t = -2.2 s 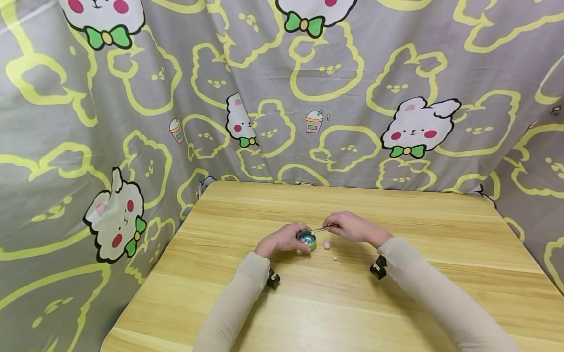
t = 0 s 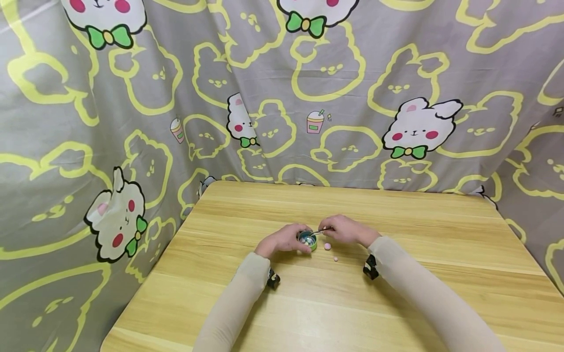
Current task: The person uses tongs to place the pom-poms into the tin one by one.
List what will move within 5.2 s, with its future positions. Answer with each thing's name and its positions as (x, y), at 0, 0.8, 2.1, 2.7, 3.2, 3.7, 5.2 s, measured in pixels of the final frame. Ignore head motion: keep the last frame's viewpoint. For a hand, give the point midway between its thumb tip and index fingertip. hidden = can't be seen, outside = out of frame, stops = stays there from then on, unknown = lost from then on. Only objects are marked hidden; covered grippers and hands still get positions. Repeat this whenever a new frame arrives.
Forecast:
metal tweezers: (321, 231) (334, 236) (346, 251) (346, 252) (348, 246) (350, 240) (341, 226)
small pink pom-pom: (336, 259) (336, 259) (336, 259) (337, 259) (337, 253) (339, 247) (330, 231)
right hand: (321, 234) (335, 240) (349, 256) (350, 257) (351, 251) (352, 243) (344, 230)

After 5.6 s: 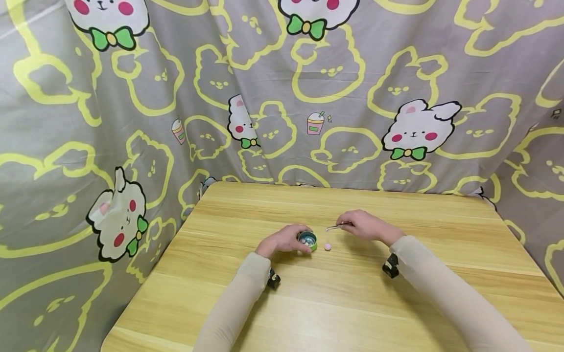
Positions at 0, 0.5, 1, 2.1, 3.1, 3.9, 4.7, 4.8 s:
metal tweezers: (337, 226) (332, 224) (325, 226) (320, 228) (321, 230) (335, 234) (338, 238) (338, 239)
small pink pom-pom: (327, 231) (322, 229) (314, 232) (310, 236) hidden hidden hidden hidden
right hand: (340, 229) (334, 228) (327, 229) (321, 232) (322, 233) (337, 238) (341, 242) (341, 242)

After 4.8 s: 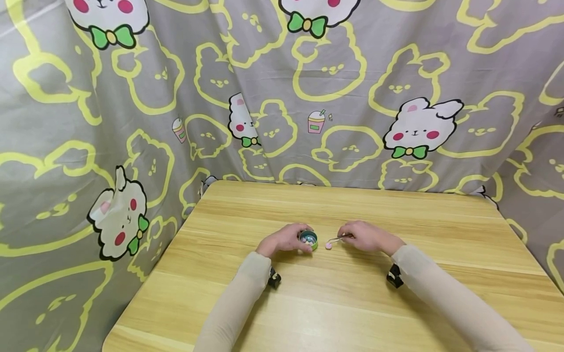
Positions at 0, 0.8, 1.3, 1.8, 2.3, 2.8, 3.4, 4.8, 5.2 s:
metal tweezers: (338, 238) (339, 239) (340, 237) (341, 231) (342, 224) (338, 221) (326, 225) (320, 231) (323, 231)
large pink pom-pom: (328, 245) (329, 246) (330, 244) (332, 238) (332, 230) (328, 227) (316, 232) (308, 239) hidden
right hand: (342, 241) (341, 243) (342, 240) (344, 233) (344, 227) (340, 224) (328, 228) (321, 234) (324, 233)

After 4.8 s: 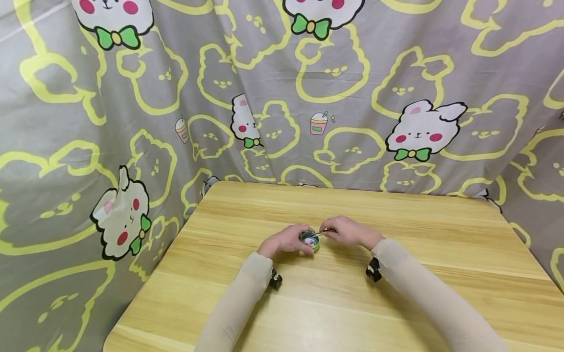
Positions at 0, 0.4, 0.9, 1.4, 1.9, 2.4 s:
metal tweezers: (322, 233) (325, 232) (337, 229) (353, 229) (359, 236) (357, 237)
right hand: (323, 235) (326, 235) (339, 231) (355, 231) (360, 238) (359, 241)

